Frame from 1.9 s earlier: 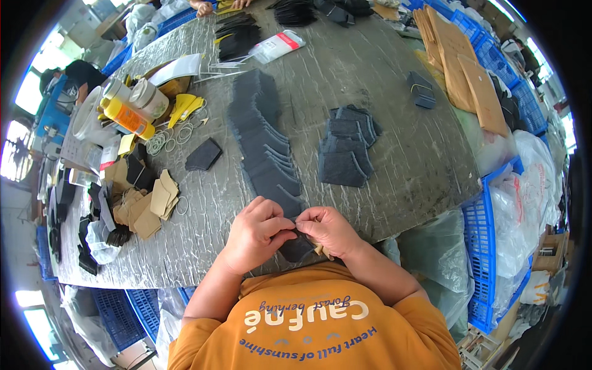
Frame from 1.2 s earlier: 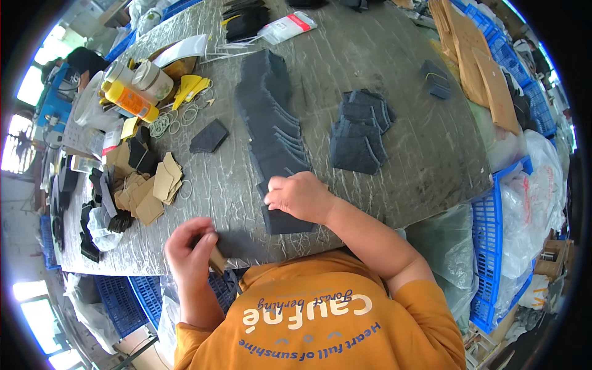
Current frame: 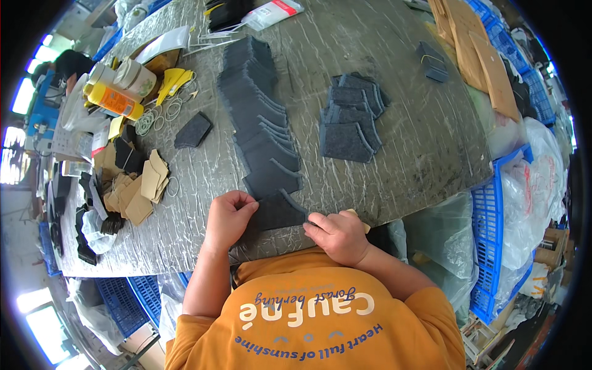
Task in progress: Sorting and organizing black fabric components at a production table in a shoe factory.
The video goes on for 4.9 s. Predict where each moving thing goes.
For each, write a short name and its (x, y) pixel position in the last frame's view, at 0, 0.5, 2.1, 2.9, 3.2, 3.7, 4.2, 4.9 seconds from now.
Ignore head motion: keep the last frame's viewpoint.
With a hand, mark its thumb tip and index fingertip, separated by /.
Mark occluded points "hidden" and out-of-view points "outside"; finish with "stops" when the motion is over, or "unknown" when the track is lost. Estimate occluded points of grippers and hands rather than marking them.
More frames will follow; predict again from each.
dark gray fabric panel: (281, 213) (281, 221) (277, 219) (296, 184) (342, 143) (337, 142) stops
stack of paper-backed black patches: (242, 242) (241, 241) hidden (245, 229) (246, 211) (255, 208) hidden hidden
black adhesive patch: (275, 214) (274, 214) (275, 221) (295, 186) hidden hidden hidden hidden
crumpled tan backing paper: (364, 226) (363, 225) (361, 223) (339, 181) (409, 201) (484, 226) hidden hidden
left hand: (253, 206)/(251, 206) (251, 207)/(249, 206) (252, 220)/(249, 218) (235, 184)/(245, 188) (208, 158)/(239, 167) (213, 152)/(254, 160) (265, 242)/(266, 207) (245, 235)/(242, 230)
right hand: (312, 233)/(311, 230) (313, 234)/(310, 230) (313, 234)/(308, 228) (313, 189)/(315, 174) (350, 160)/(355, 149) (458, 189)/(460, 184) (268, 242)/(266, 240) (332, 165)/(333, 166)

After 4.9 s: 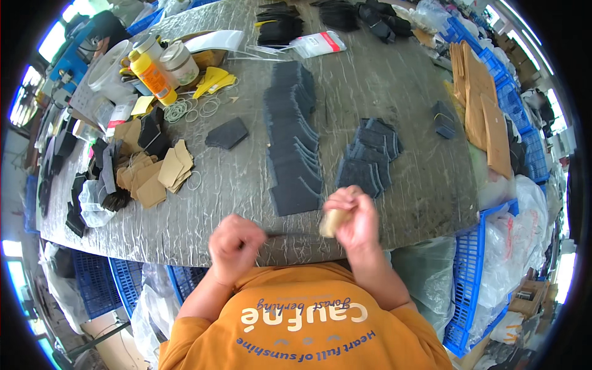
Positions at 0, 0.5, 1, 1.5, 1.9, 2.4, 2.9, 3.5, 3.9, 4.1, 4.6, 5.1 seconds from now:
dark gray fabric panel: (294, 198) (294, 198) (294, 198) (294, 198) (294, 198) (304, 202) (337, 192) (359, 183) stops
dark gray fabric panel with orange number: hidden hidden hidden hidden hidden hidden (292, 183) (290, 200) (298, 197) stops
black adhesive patch: (289, 237) (290, 203) (288, 205) (290, 203) (291, 202) (299, 206) (333, 196) hidden hidden hidden hidden hidden
black adhesive patch: hidden hidden hidden hidden hidden hidden hidden hidden hidden hidden (296, 243) (281, 212)
wad of tan backing papers: (331, 222) hidden hidden hidden hidden (329, 202) (321, 211) (311, 223) (303, 232) (302, 232) hidden hidden
left hand: (262, 241)/(262, 236) (270, 198)/(268, 198) (269, 196)/(267, 195) (271, 195)/(269, 194) (272, 194)/(268, 192) (281, 198)/(277, 196) (277, 186)/(276, 177) (273, 217)/(270, 215) (294, 218)/(292, 214) (294, 219)/(289, 212) (278, 220)/(284, 207) (255, 201)/(253, 201)
right hand: (349, 194)/(351, 195) (321, 224)/(321, 220) (322, 225)/(319, 219) (320, 222)/(319, 219) (322, 224)/(313, 212) (311, 204)/(312, 196) (348, 192)/(348, 190) (288, 227)/(285, 211) (285, 237)/(284, 237) (285, 237)/(282, 236) (298, 229)/(291, 229) (329, 213)/(336, 212)

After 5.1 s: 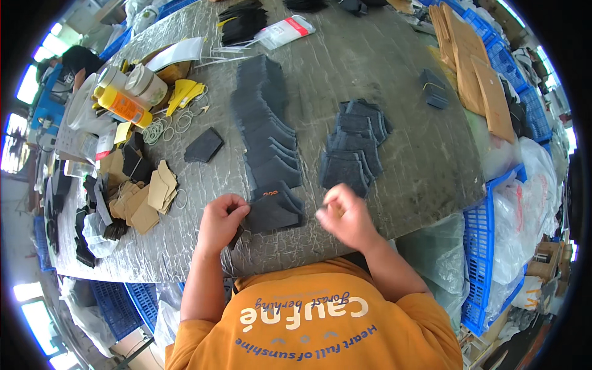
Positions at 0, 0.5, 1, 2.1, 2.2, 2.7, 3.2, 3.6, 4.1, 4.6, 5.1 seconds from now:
stack of paper-backed black patches: (235, 236) (238, 231) (240, 231) hidden hidden hidden hidden (238, 237) (240, 229) (241, 229) (244, 226)
black adhesive patch: hidden hidden hidden hidden hidden hidden (302, 244) (275, 202) stops
wad of tan backing papers: hidden hidden hidden hidden (302, 231) (303, 232) (316, 258) (352, 214) (350, 222) hidden hidden
left hand: (243, 209)/(242, 208) (256, 203)/(254, 203) (258, 203)/(256, 202) (287, 198)/(280, 193) (289, 203)/(282, 199) (285, 198)/(279, 199) (288, 237)/(294, 217) (247, 203)/(244, 204) (254, 197)/(253, 196) stops
right hand: (320, 210)/(327, 208) (312, 235)/(307, 229) (309, 236)/(309, 234) (293, 234)/(290, 228) (287, 236)/(283, 232) (285, 239)/(284, 238) (303, 227)/(292, 227) (361, 181)/(359, 187) (345, 197)/(355, 192) (307, 227)/(304, 219) (309, 230)/(299, 218)

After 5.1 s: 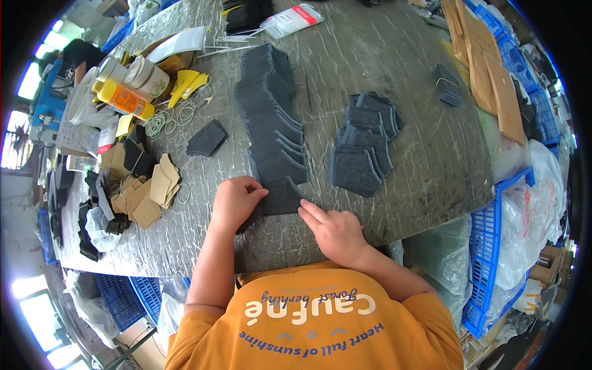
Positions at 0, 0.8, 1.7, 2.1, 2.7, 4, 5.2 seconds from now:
dark gray fabric panel with orange number: (281, 198) (342, 182) (354, 132) stops
dark gray fabric panel: (280, 168) (280, 168) (274, 213) hidden hidden (280, 213) (284, 212)
stack of paper-backed black patches: (248, 221) (266, 217) hidden hidden (264, 218) (244, 232) (254, 231)
black adhesive patch: (280, 199) (342, 181) hidden hidden hidden hidden hidden
black adhesive patch: hidden hidden hidden hidden (291, 236) (277, 214) (283, 213)
wad of tan backing papers: hidden hidden hidden (299, 221) (317, 245) hidden (317, 218)
left hand: (263, 192)/(257, 192) (276, 171)/(282, 170) (252, 195)/(267, 186) (283, 217)/(295, 197) (281, 221)/(284, 198) (257, 205)/(255, 205) (260, 204)/(258, 202)
right hand: (315, 227)/(304, 214) (353, 193)/(361, 165) (276, 217)/(273, 202) (281, 232)/(279, 231) (295, 227)/(286, 228) (316, 237)/(309, 229) (303, 221)/(307, 211)

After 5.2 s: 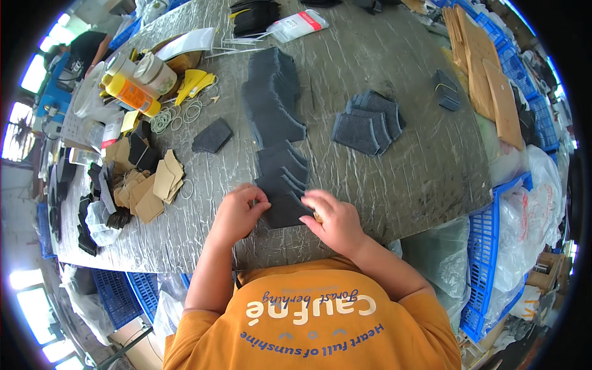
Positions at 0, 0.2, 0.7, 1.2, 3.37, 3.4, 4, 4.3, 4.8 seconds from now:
dark gray fabric panel: (286, 210) (299, 200) (354, 150) stops
stack of paper-backed black patches: (255, 228) (257, 227) hidden hidden (245, 221) stops
black adhesive patch: (285, 211) (298, 202) hidden hidden hidden hidden hidden hidden hidden
wad of tan backing papers: (318, 216) (314, 217) (302, 218) (304, 226) hidden hidden hidden hidden (321, 206)
left hand: (262, 201)/(260, 200) (270, 205)/(271, 201) (292, 197)/(288, 190) (291, 202)/(290, 199) (260, 193)/(259, 194) (260, 193)/(258, 194) (260, 193)/(258, 194) (261, 193)/(259, 192) (266, 199)/(262, 196)
right hand: (304, 219)/(308, 210) (313, 195)/(315, 179) (286, 227)/(284, 222) (286, 238)/(286, 238) (316, 212)/(314, 207) (317, 212)/(314, 207) (313, 223)/(302, 213) (317, 227)/(302, 213) (310, 204)/(311, 184)

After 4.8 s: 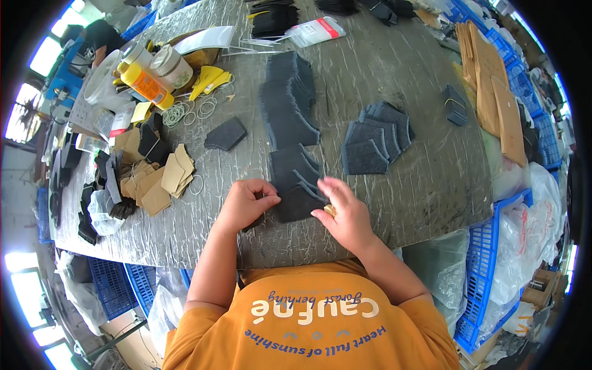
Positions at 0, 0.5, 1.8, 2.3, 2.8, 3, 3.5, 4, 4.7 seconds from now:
dark gray fabric panel: (298, 204) (365, 159) (365, 159) (365, 159) (365, 159) (365, 159) (365, 159) (365, 159) hidden
dark gray fabric panel: (290, 179) (290, 179) (290, 179) (290, 179) (290, 179) (290, 179) (290, 179) (290, 179) (362, 158)
stack of paper-backed black patches: (253, 223) (282, 258) hidden (255, 222) (254, 221) (254, 222) (255, 221) (260, 226) (270, 233)
black adhesive patch: hidden hidden (303, 246) (292, 204) (290, 204) (289, 205) (288, 204) (289, 204) (358, 160)
wad of tan backing papers: (329, 211) hidden (319, 253) hidden hidden hidden hidden (366, 221) (383, 169)
left hand: (274, 201)/(270, 198) (289, 227)/(303, 238) (296, 232)/(294, 224) (273, 193)/(271, 195) (270, 194)/(268, 195) (270, 195)/(268, 195) (270, 194)/(267, 195) (271, 194)/(268, 194) (279, 191)/(278, 191)
right hand: (318, 208)/(320, 189) (328, 191)/(328, 167) (310, 220)/(294, 213) (325, 225)/(323, 216) (325, 226)/(321, 222) (322, 229)/(318, 224) (321, 227)/(319, 224) (321, 229)/(321, 227) (372, 166)/(378, 153)

